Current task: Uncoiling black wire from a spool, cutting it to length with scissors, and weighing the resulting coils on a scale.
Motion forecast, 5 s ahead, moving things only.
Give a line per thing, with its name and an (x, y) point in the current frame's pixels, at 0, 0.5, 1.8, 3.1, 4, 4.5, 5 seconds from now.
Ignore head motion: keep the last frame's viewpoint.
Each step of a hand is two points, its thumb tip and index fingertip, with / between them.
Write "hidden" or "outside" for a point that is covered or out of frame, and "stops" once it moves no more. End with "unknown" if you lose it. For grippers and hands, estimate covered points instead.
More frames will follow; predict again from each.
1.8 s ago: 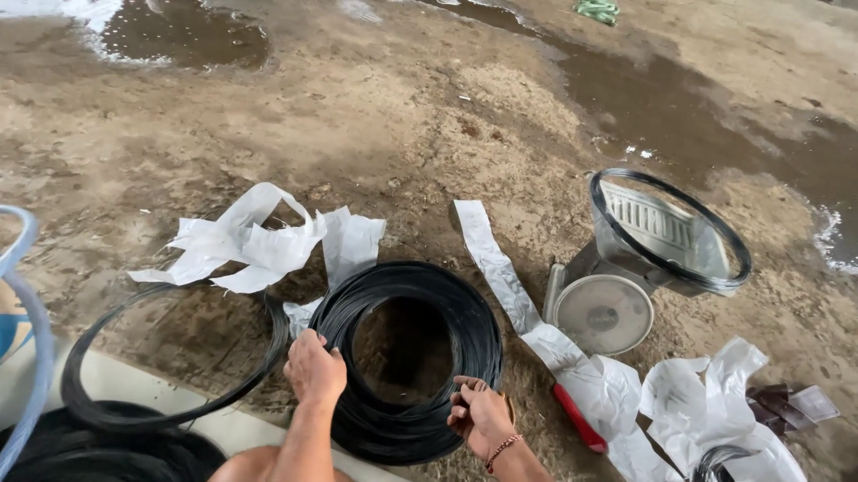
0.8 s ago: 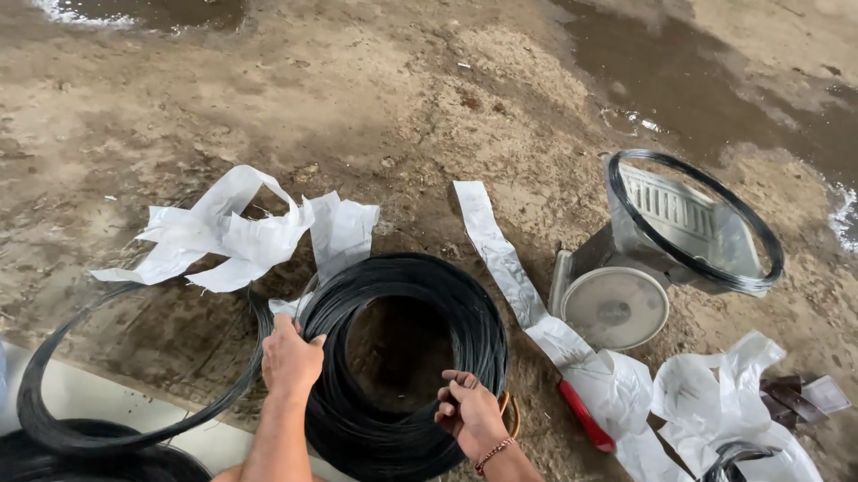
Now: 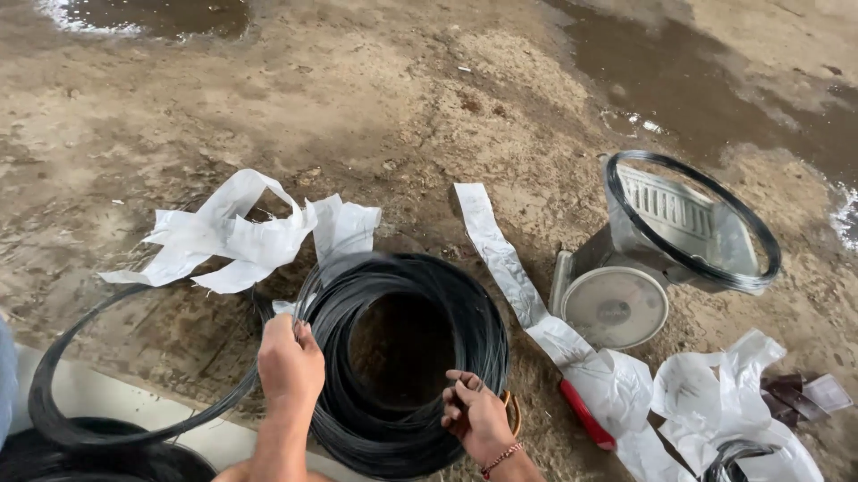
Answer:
thin bundle of black wire loops: (369, 321) (397, 347) (340, 352) (336, 358) (321, 330) (386, 338) (366, 329)
left hand: (303, 331)/(300, 341) (330, 341)/(283, 327) (360, 398)/(369, 390) (361, 392)/(366, 394) (364, 384)/(372, 387) (419, 399)/(422, 410) (406, 393)/(401, 411)
right hand: (462, 378)/(451, 371) (495, 361)/(474, 360) (458, 377)/(486, 356) (468, 352)/(462, 353) (455, 357)/(473, 347) (479, 331)/(435, 330) (458, 345)/(480, 331)

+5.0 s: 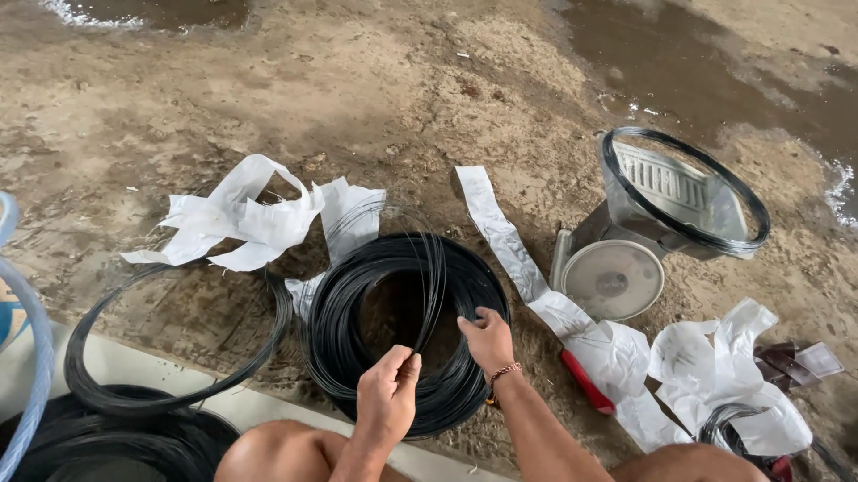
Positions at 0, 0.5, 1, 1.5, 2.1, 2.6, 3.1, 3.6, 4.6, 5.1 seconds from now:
thin bundle of black wire loops: (375, 301) (378, 298) (403, 303) (412, 284) (420, 294) (473, 264) (549, 312) (639, 374) (782, 193) (696, 181)
left hand: (415, 360)/(411, 376) (420, 360)/(410, 380) (444, 376)/(439, 379) (463, 384)/(461, 367) (444, 409)/(447, 414) (470, 398)/(484, 400) (576, 388)/(538, 409) outside (636, 155)/(635, 149) (594, 134)/(594, 135)
right hand: (462, 319)/(483, 306) (463, 282)/(462, 284) (452, 286)/(451, 286) (502, 267)/(486, 279) (518, 298)/(500, 305) (635, 288)/(619, 307) (536, 338)/(540, 342) (619, 298)/(630, 283) outside (771, 199)/(772, 199)

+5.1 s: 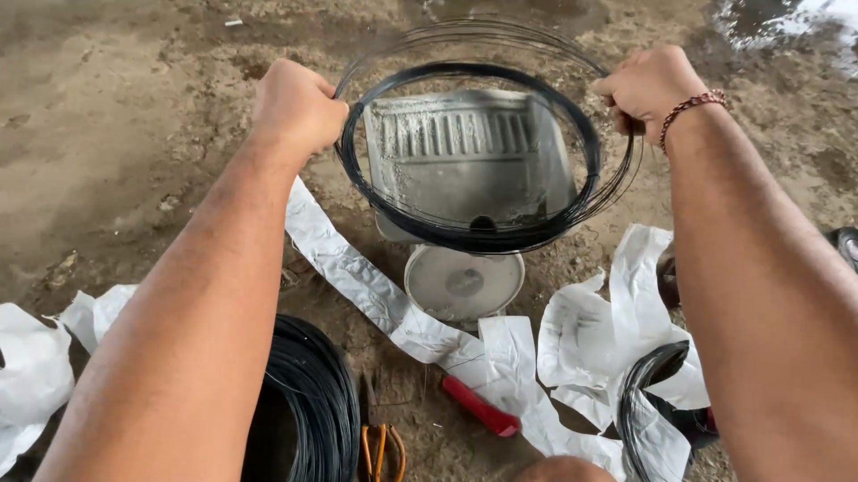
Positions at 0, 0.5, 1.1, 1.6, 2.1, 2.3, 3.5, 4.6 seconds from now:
thin bundle of black wire loops: (485, 134) (475, 157) (480, 160) (480, 160) (480, 160) (480, 160) (490, 143) (416, 162)
left hand: (334, 114)/(337, 114) (354, 130)/(348, 125) (357, 109)/(316, 101) (317, 393)/(312, 375) (312, 441)/(302, 417) (306, 448)/(297, 423) (530, 241)/(524, 223) (482, 246)/(480, 247)
right hand: (609, 103)/(611, 101) (576, 107)/(591, 107) (601, 94)/(620, 95) (615, 310)/(623, 300) (597, 344)/(598, 336) (606, 341)/(598, 331) (594, 149)/(614, 155) outside

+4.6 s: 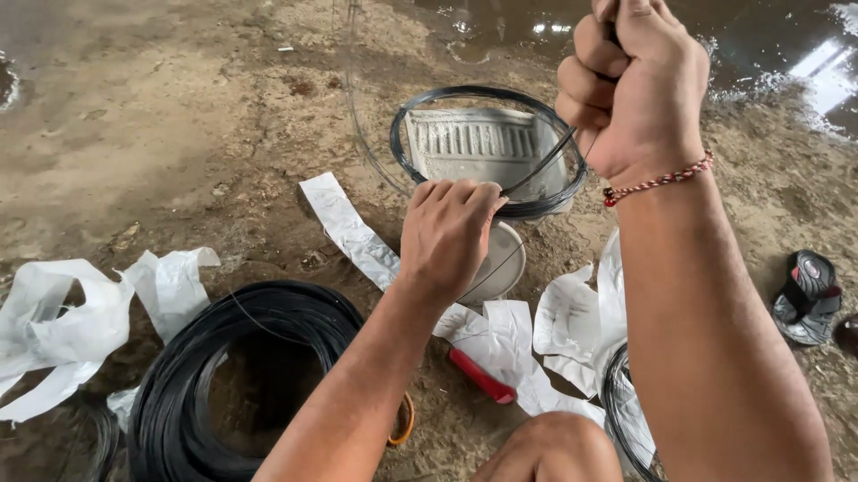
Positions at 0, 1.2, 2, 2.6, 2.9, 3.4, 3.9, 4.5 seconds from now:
thin bundle of black wire loops: (469, 94) (253, 348) (215, 433) (201, 418) (175, 437) (214, 418) (203, 410) (210, 394)
left hand: (492, 205)/(491, 200) (276, 420)/(289, 426) (151, 419)/(190, 369) (250, 459)/outside (119, 377)/(133, 408) (303, 480)/outside (182, 421)/(252, 356) (184, 402)/(200, 433)
right hand: outside/(614, 24) (315, 214)/(294, 240) (267, 443)/outside (250, 363)/(212, 381) (245, 464)/outside (337, 297)/(292, 320) (273, 416)/(269, 453) (242, 481)/(219, 479)

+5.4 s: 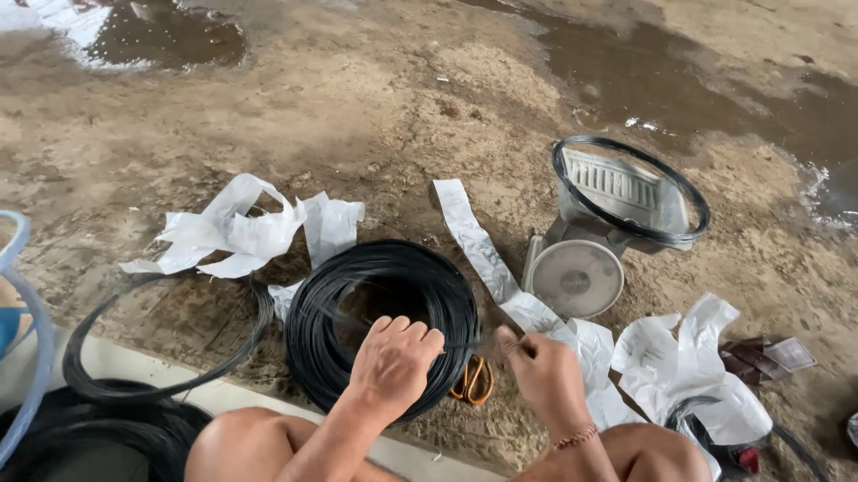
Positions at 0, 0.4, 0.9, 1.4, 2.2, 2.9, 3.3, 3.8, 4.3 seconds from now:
thin bundle of black wire loops: (436, 348) (433, 315) (490, 305) (447, 279) (469, 318) (479, 263) (427, 319) (387, 326) (454, 320)
left hand: (427, 339)/(421, 353) (441, 337)/(448, 322) (429, 273)/(470, 287) (370, 322)/(391, 317) (292, 291)/(278, 294) (423, 393)/(362, 349) (473, 353)/(485, 357) (321, 220)/(355, 258) (434, 372)/(439, 376)
right hand: (502, 321)/(501, 359) (474, 340)/(443, 340) (433, 403)/(431, 411) (505, 344)/(483, 359) (561, 346)/(551, 342) (545, 320)/(529, 350) (491, 373)/(479, 376) (445, 423)/(443, 428) (475, 319)/(430, 297)

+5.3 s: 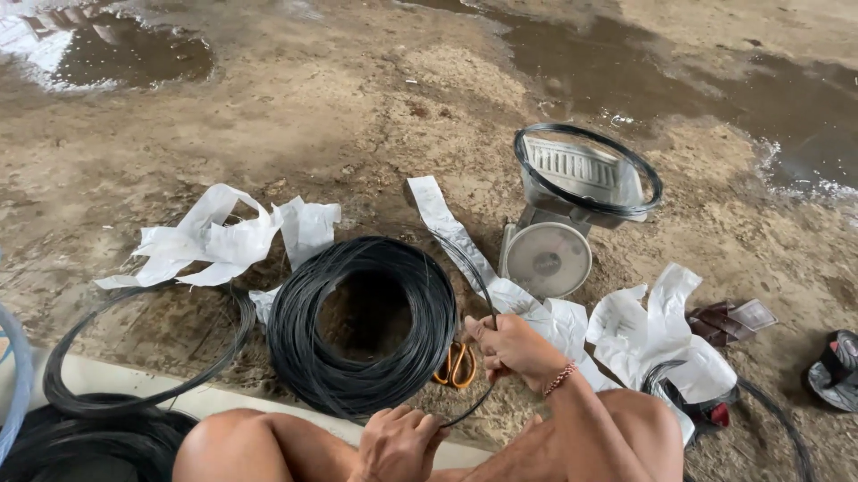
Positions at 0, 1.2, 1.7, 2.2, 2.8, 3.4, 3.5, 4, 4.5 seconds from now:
thin bundle of black wire loops: (409, 335) (367, 359) (357, 350) (347, 341) (348, 344) (351, 342) (354, 340) (358, 341) (350, 335)
orange-handled scissors: (456, 361) (456, 361) (456, 361) (456, 361) (471, 364) (457, 377) (449, 365) (445, 355) (499, 315)
left hand: (448, 423)/(426, 435) (432, 391)/(442, 391) (422, 389)/(426, 387) (415, 377)/(418, 374) (412, 384)/(413, 389) (416, 378)/(416, 384) (415, 379)/(414, 390) (429, 382)/(426, 395) (396, 363)/(402, 360)
right hand: (466, 321)/(481, 341) (434, 367)/(430, 376) (469, 391)/(469, 388) (489, 370)/(493, 364) (483, 377)/(487, 392) (456, 406)/(492, 390) (445, 394)/(487, 378) (440, 381)/(473, 365) (493, 322)/(502, 336)

